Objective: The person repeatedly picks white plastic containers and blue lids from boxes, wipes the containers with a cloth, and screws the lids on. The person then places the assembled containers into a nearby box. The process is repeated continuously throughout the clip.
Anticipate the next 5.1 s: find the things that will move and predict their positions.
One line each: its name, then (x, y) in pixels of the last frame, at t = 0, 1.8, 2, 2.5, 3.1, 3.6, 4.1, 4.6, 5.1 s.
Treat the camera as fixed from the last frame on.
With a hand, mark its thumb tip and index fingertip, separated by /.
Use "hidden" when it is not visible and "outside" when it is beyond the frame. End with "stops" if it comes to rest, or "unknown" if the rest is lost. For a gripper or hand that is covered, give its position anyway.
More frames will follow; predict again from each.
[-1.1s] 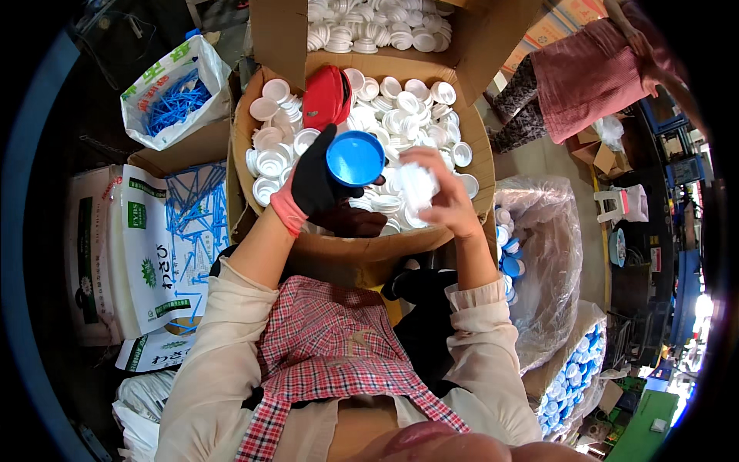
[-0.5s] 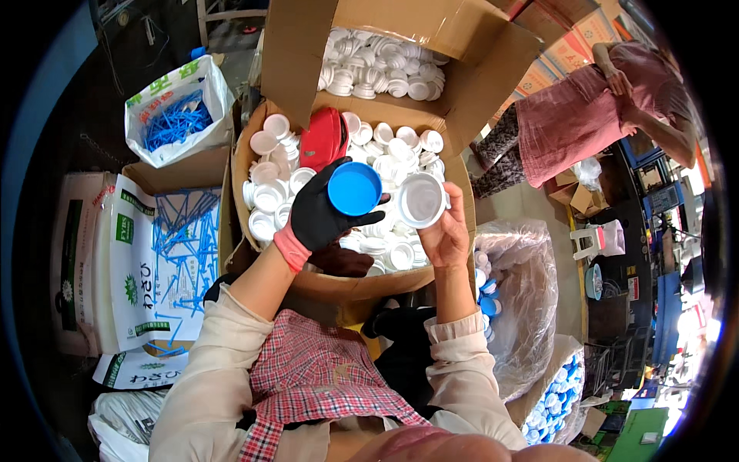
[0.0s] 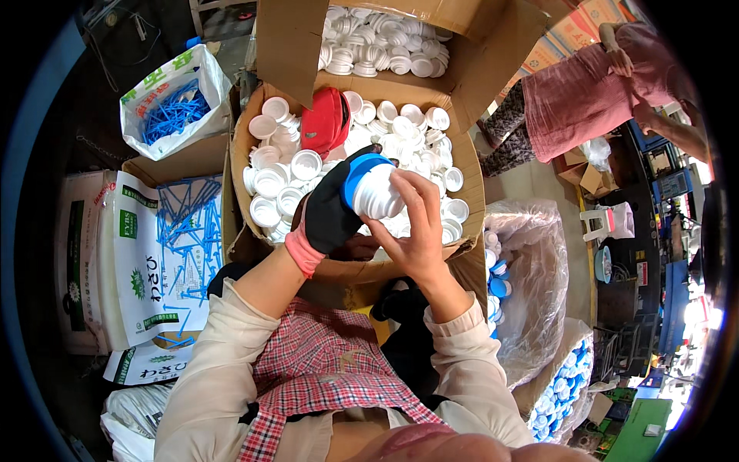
blue plastic lid: (365, 179) (360, 178) (363, 173) (492, 245) hidden hidden hidden hidden hidden
white plastic container: (380, 194) (375, 187) (372, 183) (490, 256) (485, 281) hidden hidden hidden hidden
left hand: (379, 205)/(378, 155) (380, 202)/(378, 160) (371, 199)/(371, 171) (371, 217)/(392, 199) (373, 219)/(382, 209) (385, 206)/(388, 201) (364, 197)/(369, 192) (362, 197)/(368, 191) (183, 170)/(195, 157)
right hand: (374, 219)/(397, 175) (363, 217)/(383, 172) (367, 216)/(393, 164) (489, 263)/(499, 248) (485, 279)/(493, 280) (447, 409)/(431, 401) outside outside/(149, 443) (324, 303)/(322, 295)

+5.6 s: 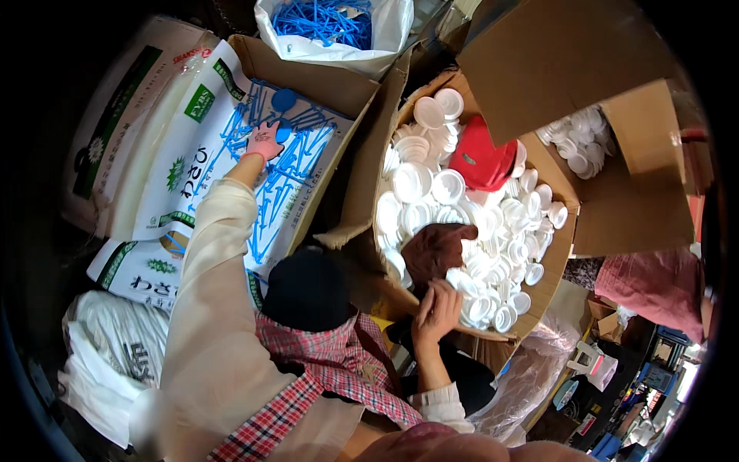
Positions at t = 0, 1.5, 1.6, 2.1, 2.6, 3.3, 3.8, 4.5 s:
blue plastic lid: hidden (478, 212) (486, 228) (502, 274) (493, 258) (451, 253) stops
blue plastic lid: hidden hidden hidden (456, 214) (456, 214) (443, 187) (438, 182) (487, 246)
dark brown cloth: (434, 252) (447, 261) (474, 276) (479, 302) (457, 286) (469, 292) (473, 304) (466, 298)
left hand: (281, 147)/(275, 121) (487, 202)/(494, 197) (496, 218)/(503, 213) (509, 272)/(517, 264) (496, 249)/(510, 238) (445, 195)/(453, 164) (435, 187)/(436, 165) (492, 206)/(503, 231)
right hand: (434, 290)/(434, 285) (470, 251)/(475, 243) (509, 271)/(513, 265) (494, 296)/(504, 288) (468, 278)/(470, 275) (480, 276)/(482, 263) (481, 289)/(493, 273) (464, 280)/(475, 269)

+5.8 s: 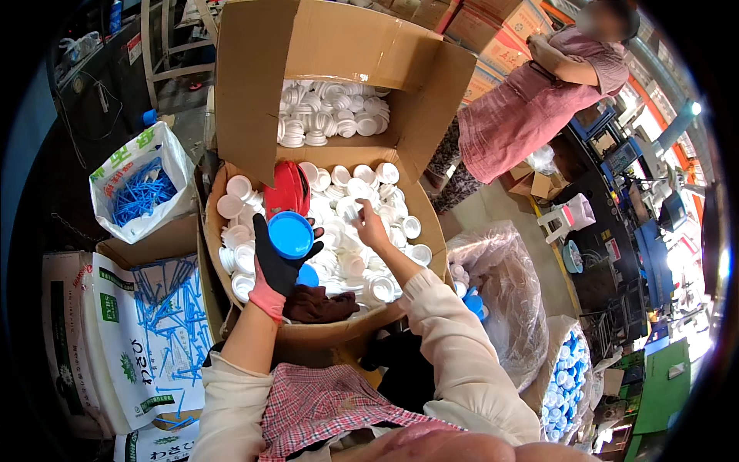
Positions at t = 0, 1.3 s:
blue plastic lid: (290, 234) (347, 256)
white plastic container: (356, 211) (363, 253)
left hand: (253, 216)/(298, 212) (367, 263)/(358, 221)
right hand: (353, 221)/(355, 208) (365, 278)/(376, 239)

